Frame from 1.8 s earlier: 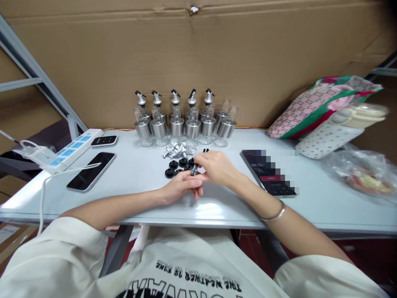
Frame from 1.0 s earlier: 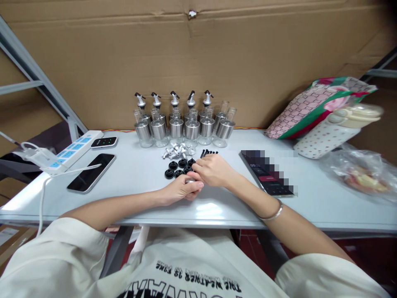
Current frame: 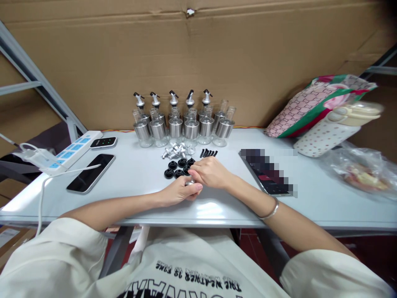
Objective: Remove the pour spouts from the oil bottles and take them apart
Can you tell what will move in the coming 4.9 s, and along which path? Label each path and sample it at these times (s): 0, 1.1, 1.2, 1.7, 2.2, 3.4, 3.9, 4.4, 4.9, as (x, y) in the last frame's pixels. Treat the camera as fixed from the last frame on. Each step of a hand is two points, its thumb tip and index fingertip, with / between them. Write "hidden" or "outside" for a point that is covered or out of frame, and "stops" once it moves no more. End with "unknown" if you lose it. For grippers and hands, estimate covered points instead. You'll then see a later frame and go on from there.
silver spout body: (190, 181) (193, 172) (193, 172) (191, 174) (192, 170) (188, 168) (187, 166) (186, 163) (194, 155)
black round spout stopper: hidden (197, 183) (196, 183) hidden hidden (190, 176) (189, 174) (196, 166) (203, 157)
small black spout cap: hidden (191, 165) (191, 165) (188, 164) (191, 161) (216, 159) (209, 162) hidden hidden
left hand: (204, 187)/(195, 194) (200, 175)/(200, 178) (200, 175)/(200, 178) (204, 184)/(198, 180) (201, 177)/(198, 178) (201, 173)/(196, 173) (196, 166)/(198, 174) (197, 167)/(191, 178) (189, 157)/(188, 159)
right hand: (186, 170)/(195, 179) (212, 146)/(213, 148) (210, 145)/(211, 148) (190, 162)/(191, 168) (191, 158)/(198, 168) (219, 160)/(217, 162) (208, 159)/(211, 163) (190, 169)/(194, 166) (196, 157)/(192, 156)

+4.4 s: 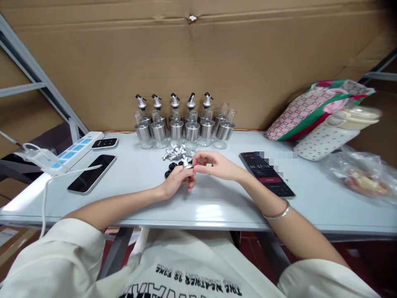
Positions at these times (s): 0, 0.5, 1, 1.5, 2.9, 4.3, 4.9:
silver spout body: (187, 165) (195, 157) (194, 164) (192, 165) (162, 131) (168, 150) (168, 151)
black round spout stopper: (196, 167) (203, 158) hidden hidden (195, 146) (190, 177) (186, 181)
left hand: (198, 169)/(192, 179) (190, 159)/(188, 161) (193, 169)/(187, 166) (191, 173)/(186, 166) (152, 128)/(152, 140) (168, 153)/(166, 156) (170, 152)/(168, 152)
right hand: (191, 170)/(194, 168) (196, 158)/(193, 158) (192, 150)/(206, 167) (189, 155)/(202, 166) (199, 154)/(193, 148) (196, 179)/(187, 180) (191, 166)/(185, 163)

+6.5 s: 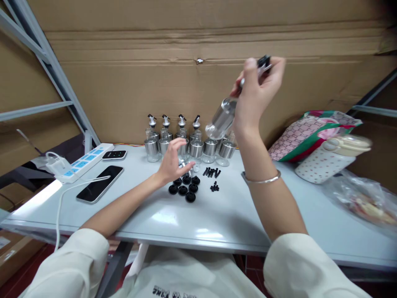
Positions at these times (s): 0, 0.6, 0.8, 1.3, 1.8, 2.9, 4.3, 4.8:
glass oil bottle with steel sleeve: (223, 117) (206, 158) (204, 175) (203, 175) (204, 173) (210, 150) (212, 134) (212, 134)
silver spout body: (261, 70) (228, 122) (219, 137) (220, 133) (223, 138) hidden hidden (208, 135)
black round spout stopper: (213, 131) (216, 139) (218, 143) (218, 139) (224, 143) hidden hidden hidden
black spout lever: (264, 61) (220, 125) hidden hidden hidden (225, 129) (229, 123) (221, 125)
left hand: (194, 163)/(187, 144) (213, 170)/(204, 150) (213, 188)/(217, 172) (206, 180)/(220, 172) (211, 185)/(213, 173) (204, 158)/(198, 141) (186, 145)/(183, 136) (198, 150)/(195, 139)
right hand: (252, 60)/(259, 74) (204, 105)/(208, 130) (207, 101)/(218, 129) (219, 98)/(224, 126) (206, 114)/(222, 131) (207, 133)/(217, 136) (218, 116)/(211, 122) (204, 114)/(200, 129)

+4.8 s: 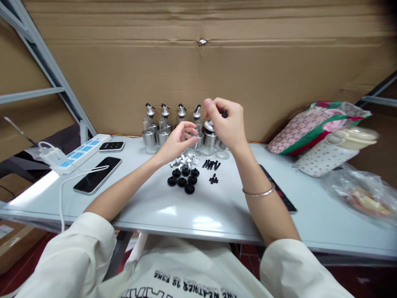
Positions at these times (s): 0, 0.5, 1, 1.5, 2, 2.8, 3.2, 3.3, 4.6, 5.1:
silver spout body: (210, 125) (193, 145) (198, 145) (233, 130) (235, 124) (186, 174) (184, 179) (185, 182) (183, 168) (187, 168)
black round spout stopper: hidden (193, 149) (197, 149) (228, 132) (229, 126) (182, 175) (179, 180) (180, 183) (178, 169) (182, 170)
black spout lever: (224, 114) hidden hidden hidden hidden (193, 169) (201, 166) (204, 165) hidden hidden
small black spout cap: hidden hidden hidden hidden hidden hidden (193, 175) (196, 179) (194, 166) hidden
left hand: (198, 140)/(195, 129) (184, 150)/(184, 144) (172, 139)/(172, 136) (161, 141)/(162, 137) (164, 141)/(163, 138) (190, 178)/(183, 180) (192, 178)/(184, 181) (194, 181)/(185, 182) (193, 170)/(184, 167) (194, 169)/(188, 167)
right hand: (206, 101)/(201, 118) (189, 140)/(190, 144) (194, 141)/(193, 141) (227, 124)/(229, 126) (231, 115)/(232, 118) (184, 169)/(197, 174) (196, 157)/(199, 176) (204, 149)/(205, 166) (196, 160)/(195, 167) (196, 160)/(203, 174)

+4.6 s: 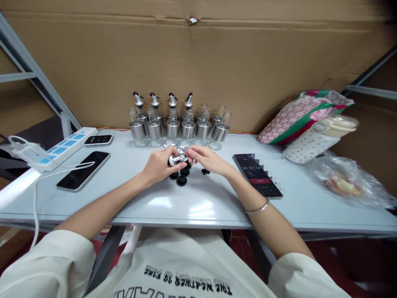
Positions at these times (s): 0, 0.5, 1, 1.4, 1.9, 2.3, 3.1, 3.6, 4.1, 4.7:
silver spout body: (174, 160) (178, 160) (175, 159) (174, 157) (175, 158) (175, 158) (175, 157) (170, 181) (185, 214) hidden
black round spout stopper: (169, 161) (173, 161) hidden hidden hidden hidden hidden hidden (190, 217) hidden
black spout lever: hidden hidden (199, 155) (210, 155) stops
small black spout cap: (185, 157) hidden hidden hidden (210, 163) (206, 165) (203, 169) hidden hidden hidden
left hand: (184, 162)/(175, 159) (185, 161)/(180, 159) (181, 159)/(180, 156) (178, 158)/(177, 153) (180, 160)/(179, 154) (180, 160)/(179, 155) (180, 160)/(179, 155) (184, 166)/(178, 170) (193, 225)/(194, 202) (212, 245)/(213, 232)
right hand: (187, 151)/(187, 159) (186, 151)/(194, 165) (197, 155)/(198, 157) (216, 156)/(213, 158) (212, 164)/(212, 168) (206, 163)/(210, 168) (202, 168)/(206, 171) (185, 166)/(184, 169) (187, 161)/(188, 165) (194, 152)/(194, 158)

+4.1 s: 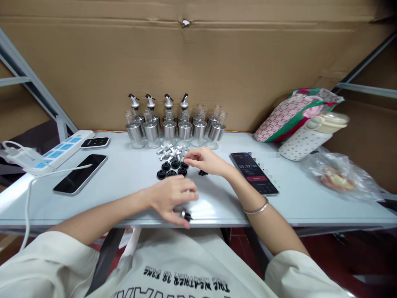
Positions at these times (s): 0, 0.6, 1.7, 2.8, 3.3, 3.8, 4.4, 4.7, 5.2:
silver spout body: (183, 214) hidden (190, 166) (185, 171) (168, 147) (162, 139) (163, 149) (164, 150) (169, 152)
black round spout stopper: (188, 217) hidden hidden (190, 172) (181, 149) (181, 158) (179, 167) stops
left hand: (190, 225)/(192, 202) (210, 244)/(211, 231) (182, 168)/(188, 165) (190, 178)/(174, 171) (176, 146)/(167, 153) (157, 138)/(157, 142) (166, 151)/(163, 151) (166, 149)/(164, 151) (171, 155)/(171, 154)
right hand: (185, 161)/(186, 165) (191, 153)/(191, 158) (182, 155)/(187, 171) (178, 159)/(192, 170) (180, 140)/(183, 157) (186, 160)/(180, 156) (180, 169)/(172, 162) (179, 170)/(174, 166) (180, 171)/(176, 168)

